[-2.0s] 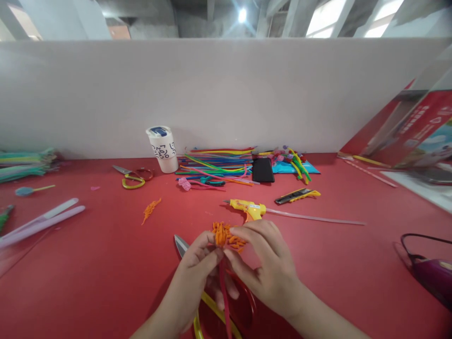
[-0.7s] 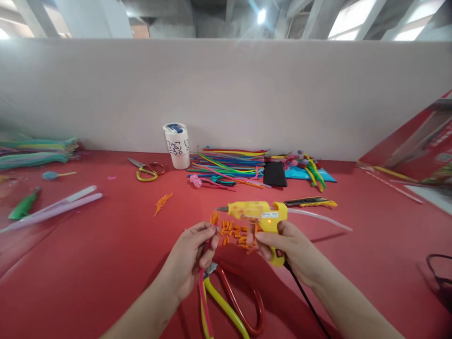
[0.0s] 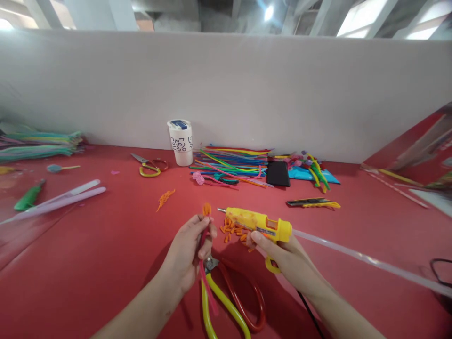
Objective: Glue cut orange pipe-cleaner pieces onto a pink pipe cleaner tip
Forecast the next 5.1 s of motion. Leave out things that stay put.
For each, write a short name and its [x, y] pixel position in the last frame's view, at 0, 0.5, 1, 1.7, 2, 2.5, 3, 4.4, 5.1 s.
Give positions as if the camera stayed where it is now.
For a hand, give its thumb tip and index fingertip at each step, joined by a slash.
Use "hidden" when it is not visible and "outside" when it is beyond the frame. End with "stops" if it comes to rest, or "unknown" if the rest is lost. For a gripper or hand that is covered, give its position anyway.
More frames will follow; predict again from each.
pink pipe cleaner with orange tip: [202, 247] [258, 260] [246, 259] [250, 264] [244, 254] [222, 236] [238, 260] [227, 238] [234, 249]
yellow hot glue gun: [260, 227] [261, 219] [252, 214] [246, 214] [244, 212] [221, 195] [249, 222] [236, 202] [242, 212]
long translucent glue stick: [367, 260] [378, 293] outside hidden outside [411, 284] outside [415, 282] hidden
left hand: [211, 218]/[211, 225] [259, 264]/[263, 278] [251, 264]/[245, 270] [253, 262]/[252, 273] [247, 256]/[244, 266] [224, 235]/[225, 242] [236, 257]/[234, 268] [232, 239]/[226, 248] [234, 248]/[230, 259]
right hand: [251, 231]/[247, 240] [257, 224]/[243, 232] [285, 230]/[285, 228] [280, 223]/[282, 226] [277, 220]/[279, 221] [293, 275]/outside [283, 232]/[282, 220] [271, 221]/[263, 227] [283, 243]/[264, 221]

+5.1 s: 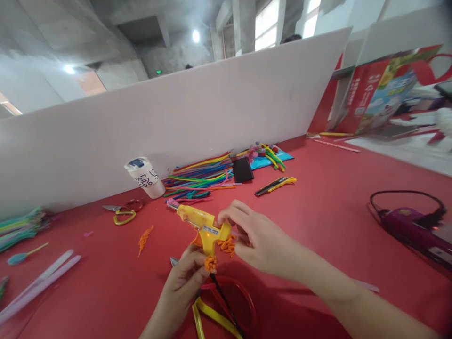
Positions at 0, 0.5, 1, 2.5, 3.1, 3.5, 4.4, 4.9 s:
pink pipe cleaner with orange tip: [210, 265] [207, 264] [213, 269] [184, 281] [187, 283] [189, 285] [189, 284] [184, 279]
yellow hot glue gun: [206, 228] [201, 226] [205, 229] [228, 227] [224, 255] [220, 254] [221, 255] [236, 224]
long translucent glue stick: [360, 284] [296, 230] [320, 258] [303, 227] [290, 268] [288, 267] [286, 268] [307, 256]
left hand: [209, 264]/[210, 276] [207, 264]/[207, 275] [212, 270]/[214, 278] [194, 248]/[194, 256] [196, 245]/[197, 257] [198, 245]/[198, 259] [196, 244]/[198, 258] [187, 242]/[188, 251]
right hand: [244, 241]/[221, 230] [237, 227]/[217, 214] [234, 213]/[230, 211] [227, 220]/[228, 238] [225, 255]/[232, 268] [224, 252]/[239, 272] [223, 252]/[240, 272] [239, 239]/[234, 239]

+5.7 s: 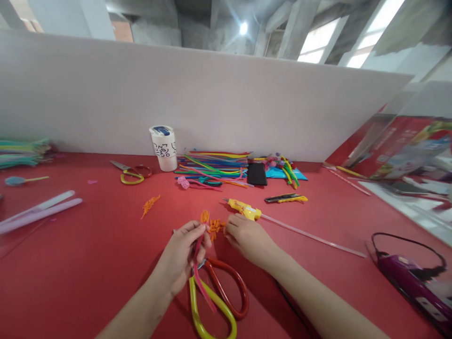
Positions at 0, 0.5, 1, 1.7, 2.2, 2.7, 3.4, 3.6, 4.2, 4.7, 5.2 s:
pink pipe cleaner with orange tip: [196, 254] [203, 263] [208, 267] [208, 268] [210, 269] [211, 269] [216, 267] [216, 267] [215, 268] [215, 266] [214, 264]
left hand: [208, 225]/[206, 234] [215, 236]/[215, 244] [221, 240]/[219, 248] [220, 240]/[221, 250] [222, 241]/[221, 249] [221, 240]/[223, 250] [225, 240]/[226, 249] [225, 241]/[226, 250] [224, 240]/[226, 249] [225, 241]/[225, 249] [222, 240]/[221, 245]
right hand: [229, 234]/[226, 238] [231, 234]/[229, 233] [232, 232]/[232, 238] [228, 239]/[230, 234] [227, 239]/[226, 231] [227, 239]/[226, 234] [231, 241]/[228, 234] stops

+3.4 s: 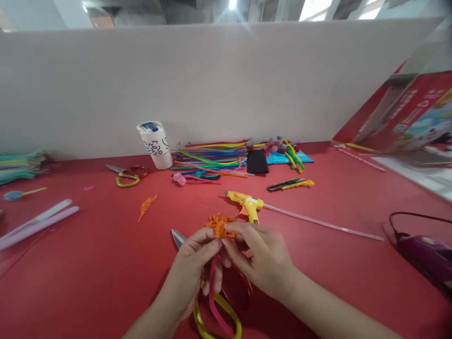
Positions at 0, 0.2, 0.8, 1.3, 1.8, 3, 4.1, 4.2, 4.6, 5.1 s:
pink pipe cleaner with orange tip: [213, 268] [213, 268] [213, 269] [213, 267] [212, 264] [204, 259] [182, 256] stops
yellow hot glue gun: [246, 203] [246, 203] [246, 203] [246, 203] [246, 203] [247, 204] [247, 223] stops
long translucent glue stick: [323, 224] [323, 224] [323, 224] [323, 224] [323, 224] [323, 224] [340, 242] [339, 242] [337, 244] [335, 243]
left hand: [222, 238]/[224, 248] [223, 239]/[224, 248] [222, 238]/[224, 247] [223, 239]/[223, 247] [219, 238]/[219, 244] [210, 228]/[213, 236] [199, 220]/[202, 235] [199, 222]/[202, 235] [199, 221]/[203, 230] [199, 221]/[203, 230]
right hand: [229, 239]/[225, 232] [228, 239]/[225, 232] [228, 239]/[224, 232] [228, 239]/[224, 233] [231, 240]/[227, 231] [245, 214]/[258, 220] [235, 230]/[235, 236] [234, 231]/[238, 243] stops

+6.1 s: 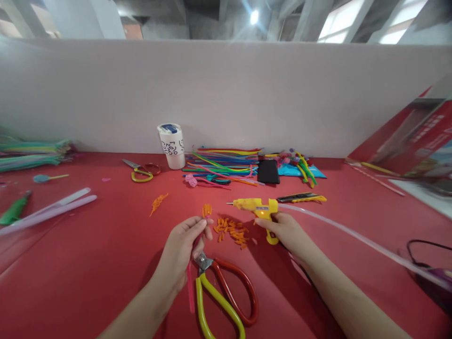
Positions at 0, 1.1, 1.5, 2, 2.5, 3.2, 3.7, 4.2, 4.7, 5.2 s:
pink pipe cleaner with orange tip: [193, 252] [197, 257] [202, 265] [204, 270] [203, 271] [203, 269] [204, 268] [223, 263] [231, 261] [233, 259]
long translucent glue stick: [359, 237] [326, 231] stops
left hand: [207, 221]/[212, 226] [214, 227]/[218, 239] [223, 236]/[225, 254] [227, 242]/[226, 255] [227, 243]/[226, 257] [225, 241]/[222, 258] [227, 241]/[224, 253] [233, 248]/[235, 255] [233, 253]/[239, 261] [232, 255]/[241, 263]
right hand: [255, 217]/[259, 224] [233, 229]/[231, 232] [239, 235]/[239, 240] [239, 240]/[242, 245] [238, 238]/[240, 241] [235, 242]/[234, 237] [234, 241]/[233, 238] [243, 258]/[240, 259] [247, 271]/[241, 276] [252, 274]/[239, 275]

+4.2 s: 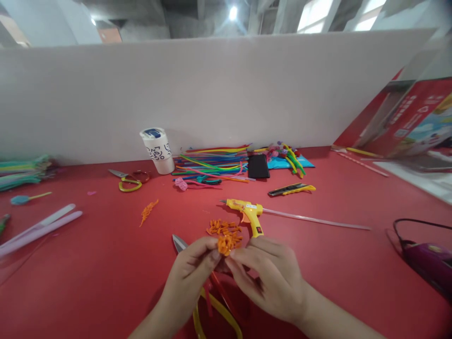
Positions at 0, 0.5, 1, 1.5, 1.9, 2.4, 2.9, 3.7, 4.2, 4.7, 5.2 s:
pink pipe cleaner with orange tip: [213, 268] [221, 265] [223, 264] [212, 279] [212, 279] [212, 278] [212, 277] [216, 278] [191, 271] [192, 263] [189, 259]
yellow hot glue gun: [247, 211] [247, 211] [247, 211] [247, 211] [247, 211] [247, 211] [247, 211] [247, 211] [248, 212] [249, 197] [250, 218]
long translucent glue stick: [316, 220] [316, 220] [316, 220] [316, 220] [316, 220] [316, 220] [316, 220] [316, 220] [316, 220] [294, 194] [341, 220]
left hand: [224, 251]/[225, 258] [223, 257]/[229, 264] [222, 259]/[232, 266] [224, 252]/[227, 269] [225, 252]/[228, 271] [225, 252]/[226, 270] [224, 251]/[226, 269] [223, 248]/[227, 259] [209, 237]/[204, 237] [205, 227]/[205, 233] [202, 226]/[202, 229]
right hand: [233, 261]/[230, 262] [238, 274]/[232, 279] [240, 278]/[229, 279] [234, 254]/[231, 246] [232, 251]/[229, 244] [231, 250]/[228, 245] [231, 250]/[228, 245] [238, 232]/[229, 226] [252, 218]/[266, 230] [250, 207]/[250, 213] [241, 233]/[237, 238]

